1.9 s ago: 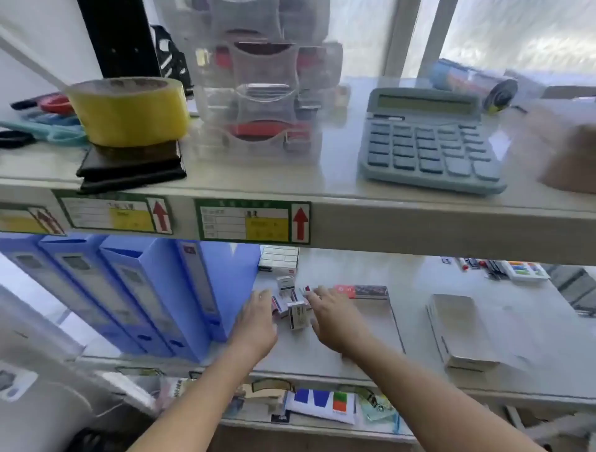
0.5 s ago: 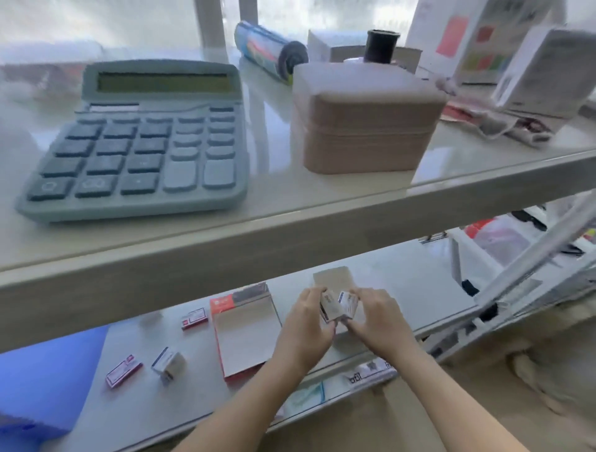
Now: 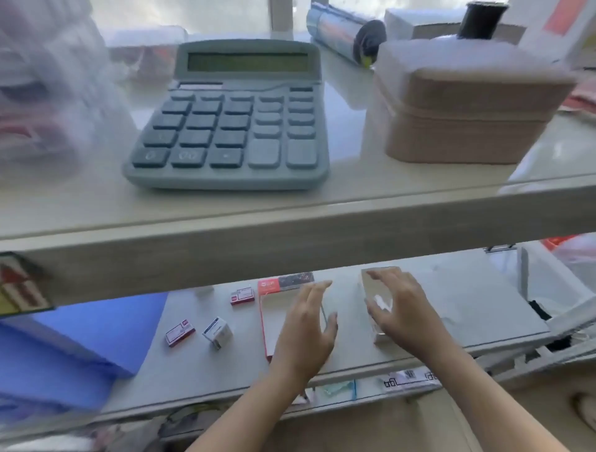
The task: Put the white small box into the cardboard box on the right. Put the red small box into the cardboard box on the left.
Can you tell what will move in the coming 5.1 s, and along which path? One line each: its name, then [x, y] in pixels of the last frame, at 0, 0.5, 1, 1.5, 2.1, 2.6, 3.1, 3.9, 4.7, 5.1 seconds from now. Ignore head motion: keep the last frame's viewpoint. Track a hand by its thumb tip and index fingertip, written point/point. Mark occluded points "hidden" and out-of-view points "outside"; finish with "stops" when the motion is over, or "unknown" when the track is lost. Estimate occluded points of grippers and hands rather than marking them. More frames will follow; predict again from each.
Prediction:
white small box with blue stripe: [218, 333] [218, 333] [209, 333] [342, 294] [359, 294] [373, 294] stops
white small box with blue stripe: [204, 291] [204, 291] [291, 290] [395, 289] [382, 284] stops
red small box: [180, 333] [180, 333] [180, 333] [180, 333] [180, 333] [183, 344] [260, 308] [263, 336] [258, 342] [261, 340]
red small box: [242, 296] [242, 296] [242, 296] [242, 296] [242, 296] [234, 297] [301, 311] [285, 333] [275, 338] [277, 336]
shallow red cardboard box: [284, 312] [284, 312] [284, 312] [284, 312] [284, 312] [284, 312] [284, 312] [284, 312] [284, 312] [265, 327]
left hand: [333, 311]/[332, 279] [174, 357]/[170, 322] [214, 331]/[211, 320] [344, 306]/[345, 289] [301, 306]/[306, 288] [179, 355]/[181, 337] [270, 312]/[260, 304] [268, 342]/[262, 306] [269, 350]/[269, 319] [276, 346]/[277, 320]
right hand: [368, 301]/[367, 274] [209, 290]/[217, 273] [219, 287]/[225, 294] [395, 303]/[397, 289] [364, 289]/[359, 277] [243, 300]/[239, 301] [293, 316]/[295, 302] [286, 344]/[293, 326] [276, 343]/[269, 316] [298, 375]/[294, 373]

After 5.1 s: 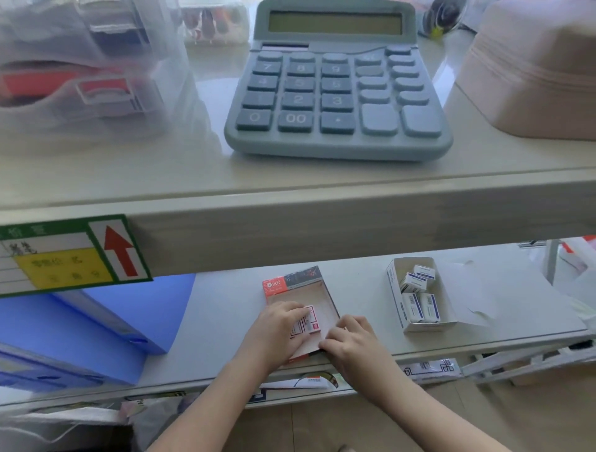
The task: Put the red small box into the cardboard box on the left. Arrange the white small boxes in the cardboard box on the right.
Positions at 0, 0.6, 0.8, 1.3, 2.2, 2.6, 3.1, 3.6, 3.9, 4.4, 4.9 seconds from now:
white small box with blue stripe: [413, 282] [413, 282] [413, 282] [413, 282] [413, 282] [413, 282] [408, 294] [403, 278] [403, 288] stops
white small box with blue stripe: [425, 273] [425, 273] [425, 273] [425, 273] [425, 273] [425, 273] [420, 280] [427, 278] [432, 277] [418, 283] [420, 288]
red small box: [297, 323] [300, 320] [300, 320] [296, 305] stops
red small box: [311, 320] [315, 317] [315, 317] [310, 304] stops
shallow red cardboard box: [301, 310] [305, 309] [305, 309] [303, 312] [291, 299] stops
white cardboard box with open lid: [420, 294] [420, 294] [420, 294] [420, 294] [420, 294] [420, 294] [420, 294] [419, 307] [411, 307] stops
left hand: [311, 330]/[312, 305] [311, 330]/[312, 306] [311, 329]/[312, 305] [298, 354]/[282, 311] [403, 364]/[414, 321] [391, 349]/[400, 329] [407, 293]/[405, 276] [404, 277]/[398, 274] [391, 281]/[393, 281] [405, 291]/[394, 286] [408, 294]/[406, 278]
right hand: [332, 360]/[329, 358] [338, 361]/[327, 357] [332, 360]/[326, 356] [337, 324]/[334, 312] [441, 339]/[429, 325] [421, 338]/[418, 332] [418, 288]/[415, 279] [444, 269]/[441, 269] [427, 289]/[431, 280] [429, 292]/[422, 286] [411, 294]/[410, 278]

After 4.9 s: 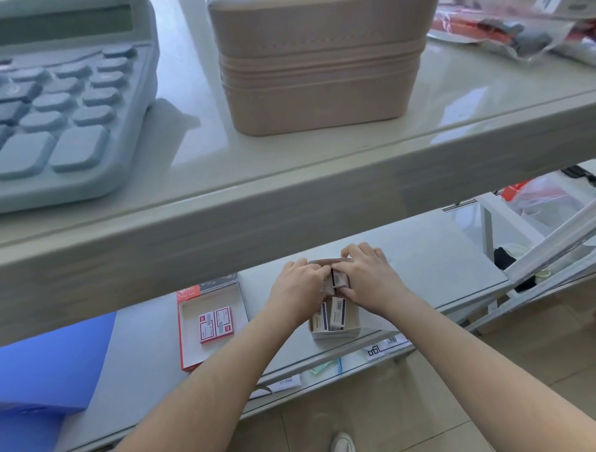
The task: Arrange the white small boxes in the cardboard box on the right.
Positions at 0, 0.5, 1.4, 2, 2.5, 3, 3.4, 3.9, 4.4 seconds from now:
white small box with blue stripe: [320, 318] [320, 318] [320, 318] [320, 316] [318, 307] [322, 300] [327, 297] [331, 297] [327, 310]
white small box with blue stripe: [338, 313] [338, 313] [338, 313] [336, 315] [345, 300] [367, 287] [349, 296] [350, 297] [342, 306]
white small box with blue stripe: [328, 284] [326, 286] [324, 282] [312, 278] stops
left hand: [331, 286]/[330, 269] [325, 290]/[328, 283] [322, 287]/[318, 289] [312, 310]/[323, 311] [321, 320]/[313, 303] [321, 318]/[322, 284] [322, 310]/[321, 279] [326, 308]/[333, 276] [329, 314]/[326, 298]
right hand: [335, 285]/[334, 268] [334, 290]/[341, 267] [329, 288]/[332, 268] [333, 326]/[331, 311] [344, 313]/[338, 289] [367, 306]/[361, 271] [353, 306]/[345, 275] [353, 309]/[347, 278] [345, 311]/[346, 295]

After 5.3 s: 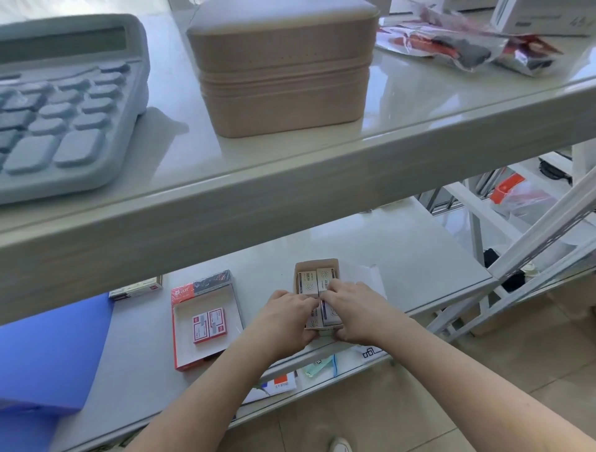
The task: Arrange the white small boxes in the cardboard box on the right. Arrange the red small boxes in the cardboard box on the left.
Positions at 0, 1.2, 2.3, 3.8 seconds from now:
white small box with blue stripe: [314, 316] [245, 326] stops
white small box with blue stripe: [330, 313] [267, 317] stops
white cardboard box with open lid: [319, 296] [319, 296] [301, 291] [273, 293]
left hand: [319, 326]/[321, 302] [211, 330]/[208, 300] [177, 347]/[176, 325] [202, 373]/[186, 348]
right hand: [335, 329]/[322, 298] [291, 304]/[290, 270] [314, 291]/[317, 305] [292, 313]/[292, 317]

